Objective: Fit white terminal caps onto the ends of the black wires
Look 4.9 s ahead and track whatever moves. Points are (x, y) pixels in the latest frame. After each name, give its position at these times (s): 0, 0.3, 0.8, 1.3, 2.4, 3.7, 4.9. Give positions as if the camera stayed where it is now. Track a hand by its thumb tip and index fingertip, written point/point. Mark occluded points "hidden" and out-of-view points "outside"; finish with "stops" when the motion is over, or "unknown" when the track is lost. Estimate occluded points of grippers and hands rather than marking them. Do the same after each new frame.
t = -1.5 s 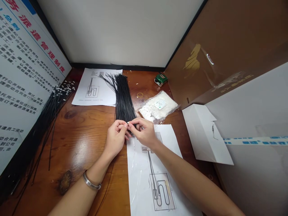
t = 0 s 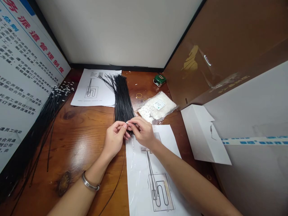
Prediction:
thin black wire: (120, 175) (121, 174) (119, 174) (119, 174) (46, 134) hidden hidden
small white terminal cap: (126, 123) (126, 124) (127, 123) (126, 123) (52, 95) hidden hidden
small white terminal cap: hidden hidden hidden hidden hidden (131, 119) (120, 127)
left hand: (128, 124)/(128, 127) (129, 125)/(128, 129) (129, 124)/(127, 126) (129, 125)/(127, 128) (54, 100)/(54, 91) (116, 116)/(116, 121) (121, 119)/(120, 123)
right hand: (131, 124)/(127, 124) (131, 125)/(127, 125) (132, 123)/(128, 123) (131, 124)/(127, 125) (157, 116)/(152, 115) (133, 120)/(130, 122) (126, 133)/(123, 134)

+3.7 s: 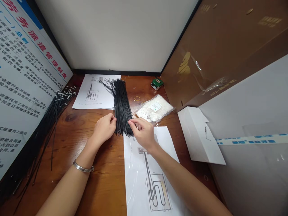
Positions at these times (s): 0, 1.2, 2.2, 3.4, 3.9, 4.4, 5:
thin black wire: hidden (119, 126) (118, 146) (120, 141) (120, 147) (121, 154) (112, 156)
small white terminal cap: (129, 121) (119, 128) (119, 136) hidden hidden hidden hidden
left hand: (115, 119)/(115, 123) (119, 121)/(119, 125) (119, 121)/(118, 126) (120, 126)/(116, 135) (123, 129)/(118, 133) (121, 123)/(121, 131) (123, 128)/(123, 134)
right hand: (131, 122)/(129, 124) (124, 134)/(121, 135) (123, 140)/(121, 140) (119, 146)/(119, 149) (125, 141)/(123, 143) (122, 147)/(120, 149) (121, 146)/(119, 149)

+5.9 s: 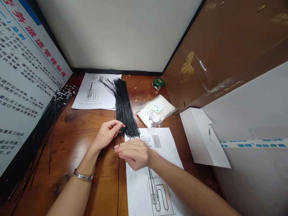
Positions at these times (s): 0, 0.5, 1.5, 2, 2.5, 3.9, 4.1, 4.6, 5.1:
thin black wire: (119, 171) (113, 172) (108, 172) (108, 172) (103, 169) (105, 167) (105, 167) (105, 169) (109, 171)
left hand: (124, 123)/(125, 128) (124, 129)/(125, 134) (123, 123)/(124, 123) (131, 128)/(128, 132) (130, 129)/(129, 133) (134, 129)/(129, 134) (133, 128)/(129, 133) stops
right hand: (123, 154)/(118, 158) (123, 145)/(119, 147) (132, 133)/(128, 132) (134, 127)/(130, 124) stops

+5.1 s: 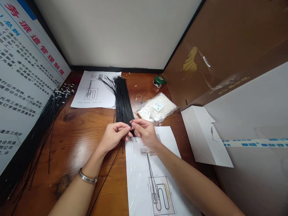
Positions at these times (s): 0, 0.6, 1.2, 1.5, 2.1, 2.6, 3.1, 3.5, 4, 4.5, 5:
left hand: (133, 128)/(131, 132) (134, 132)/(131, 133) (135, 130)/(129, 135) (133, 128)/(129, 132) (133, 127)/(130, 131) (131, 126)/(129, 126) stops

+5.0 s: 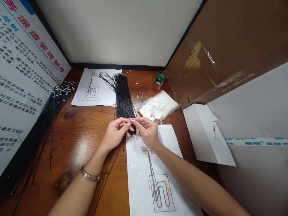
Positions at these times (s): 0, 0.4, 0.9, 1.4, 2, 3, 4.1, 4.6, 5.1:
thin black wire: (110, 170) (111, 170) (111, 170) (112, 171) (111, 172) (107, 169) (105, 170) stops

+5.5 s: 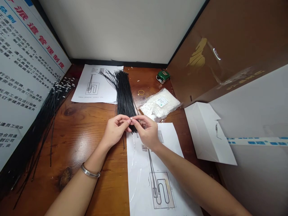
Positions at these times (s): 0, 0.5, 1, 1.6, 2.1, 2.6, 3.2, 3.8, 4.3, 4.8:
thin black wire: (103, 166) (103, 166) (129, 125) (130, 126) (130, 125) (130, 124) (130, 125) (130, 121) (105, 170) (107, 170)
small white terminal cap: (131, 119) (131, 119) (132, 123) (132, 125) (132, 125) (133, 123) (132, 125) (132, 119) stops
right hand: (133, 120)/(132, 120) (133, 120)/(131, 120) (134, 122)/(134, 126) (133, 125)/(133, 130) (133, 125)/(134, 130) (135, 122)/(134, 128) (133, 124)/(135, 131) (134, 121)/(130, 121) (133, 122)/(129, 122) (134, 122)/(130, 124)

